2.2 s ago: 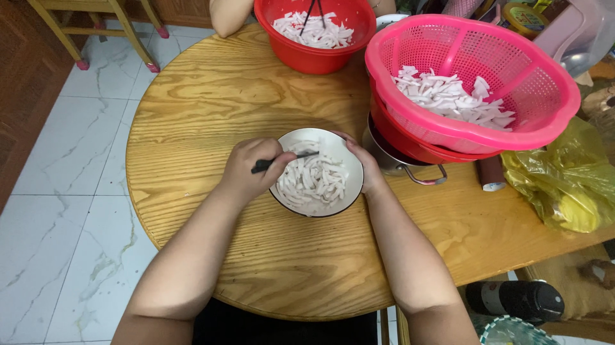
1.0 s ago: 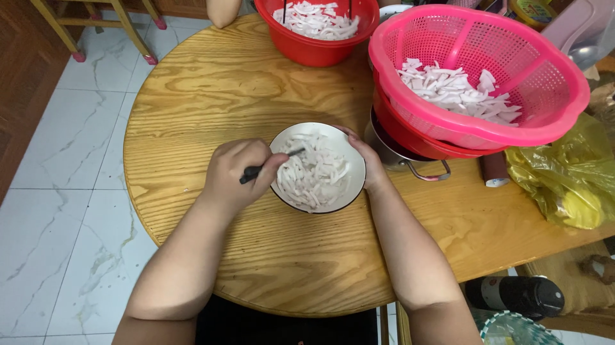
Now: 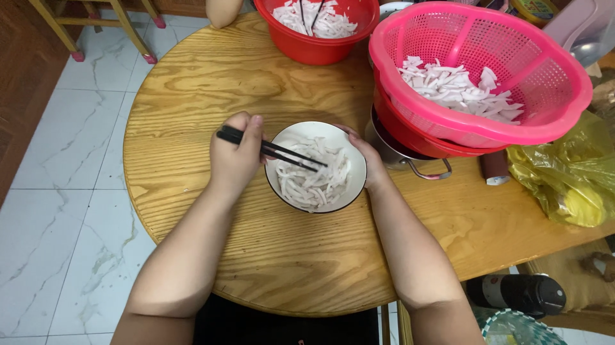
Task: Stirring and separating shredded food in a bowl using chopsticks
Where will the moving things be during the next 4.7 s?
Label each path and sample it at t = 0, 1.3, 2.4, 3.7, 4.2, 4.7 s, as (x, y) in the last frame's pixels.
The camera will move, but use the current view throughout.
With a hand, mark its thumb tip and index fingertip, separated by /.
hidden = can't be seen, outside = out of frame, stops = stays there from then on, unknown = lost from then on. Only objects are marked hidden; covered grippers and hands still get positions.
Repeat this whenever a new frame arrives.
pair of black chopsticks: (271, 149) (262, 157) (270, 140) (247, 149) (267, 176) (287, 163)
left hand: (253, 117)/(260, 137) (254, 114)/(254, 135) (259, 111)/(264, 130) (249, 137)/(239, 149) (279, 153)/(267, 168) (295, 149)/(285, 158)

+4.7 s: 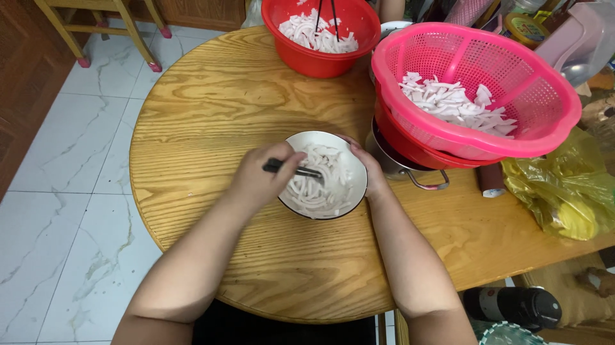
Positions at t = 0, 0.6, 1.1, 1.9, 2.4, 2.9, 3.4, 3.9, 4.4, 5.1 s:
pair of black chopsticks: (293, 170) (265, 142) (267, 157) (283, 207) (249, 166) (273, 187) (259, 161) (282, 185) (269, 168) (285, 182)
left hand: (301, 156)/(291, 165) (255, 115)/(251, 137) (251, 117)/(256, 139) (301, 196)/(282, 205) (215, 121)/(233, 151) (283, 166)/(275, 177) (260, 154)/(254, 165) (285, 155)/(281, 172) (270, 142)/(263, 154) (315, 180)/(296, 172)

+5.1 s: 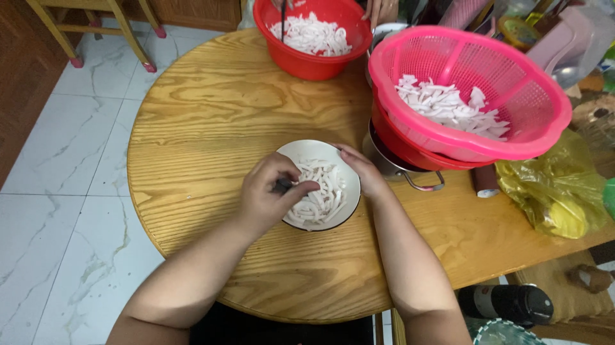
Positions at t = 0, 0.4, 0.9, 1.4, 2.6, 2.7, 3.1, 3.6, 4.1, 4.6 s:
pair of black chopsticks: (285, 185) (298, 188) (327, 181) (382, 183) (359, 179) (357, 180) (335, 187) (396, 202) (356, 177) (368, 189)
portion of white shredded food: (317, 192) (302, 203) (302, 203) (298, 199) (301, 193) (301, 194) (305, 195) (300, 192) (303, 192) (298, 194)
left hand: (315, 184)/(296, 175) (320, 190)/(309, 183) (278, 140)/(278, 126) (269, 130)/(296, 137) (290, 148)/(298, 147) stops
right hand: (340, 154)/(328, 143) (329, 218)/(324, 154) (324, 154)/(308, 136) (425, 157)/(408, 168) (381, 154)/(369, 153) (389, 157)/(373, 155) (349, 173)/(339, 165) (418, 173)/(406, 160) (381, 145)/(374, 135) (384, 174)/(386, 144)

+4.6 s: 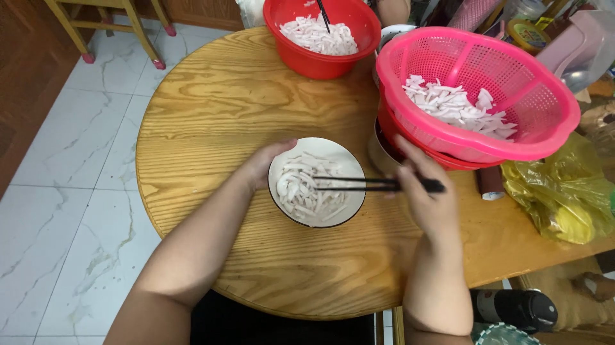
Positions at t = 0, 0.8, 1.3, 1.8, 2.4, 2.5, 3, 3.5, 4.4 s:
pair of black chopsticks: (379, 185) (373, 163) (365, 182) (372, 176) (384, 171) (378, 170) (365, 176) (349, 187) (365, 190)
right hand: (395, 170)/(397, 141) (388, 142)/(380, 129) (393, 165)/(385, 145) (387, 158)/(386, 135) (398, 148)/(398, 124) (393, 147)/(394, 122) (396, 157)/(404, 127) (367, 172)/(372, 134) (371, 178)/(379, 146)

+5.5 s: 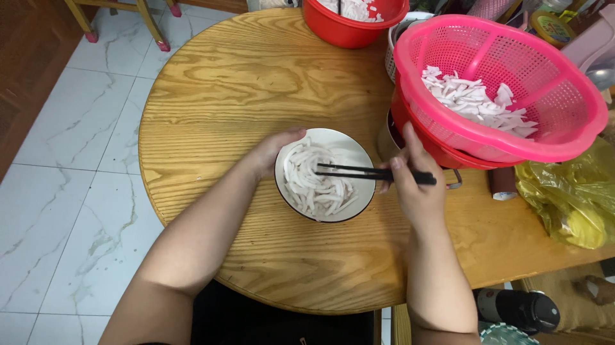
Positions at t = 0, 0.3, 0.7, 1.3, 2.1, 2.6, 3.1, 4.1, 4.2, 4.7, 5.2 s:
pair of black chopsticks: (376, 173) (358, 201) (373, 182) (379, 182) (407, 183) (385, 171) (365, 188) (365, 180) (361, 176) (419, 178) (389, 168)
right hand: (396, 160)/(408, 127) (369, 200)/(376, 162) (385, 171)/(391, 138) (402, 150)/(406, 125) (443, 166)/(472, 133) (404, 147)/(408, 121) (388, 173)/(396, 140) (390, 151)/(389, 125) (392, 149)/(395, 122) (460, 160)/(495, 121) (406, 142)/(413, 119)

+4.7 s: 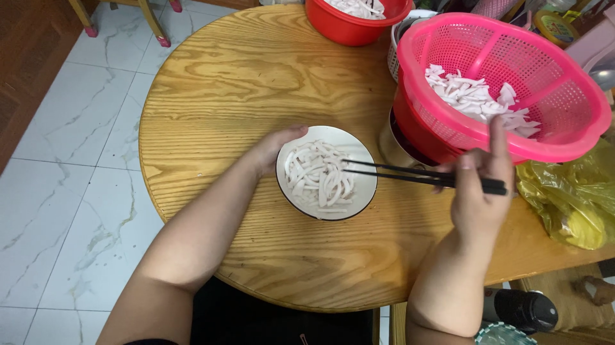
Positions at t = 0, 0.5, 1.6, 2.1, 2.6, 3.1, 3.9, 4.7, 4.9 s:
pair of black chopsticks: (423, 176) (392, 166) (397, 177) (375, 158) (377, 155) (371, 158) (371, 194) (402, 160) (384, 155)
right hand: (465, 159)/(502, 120) (410, 140)/(417, 117) (419, 160)/(426, 129) (376, 150)/(384, 124) (390, 135)/(378, 128) (375, 141)/(368, 151) (360, 193)/(362, 178) (405, 147)/(409, 139) (385, 142)/(383, 133)

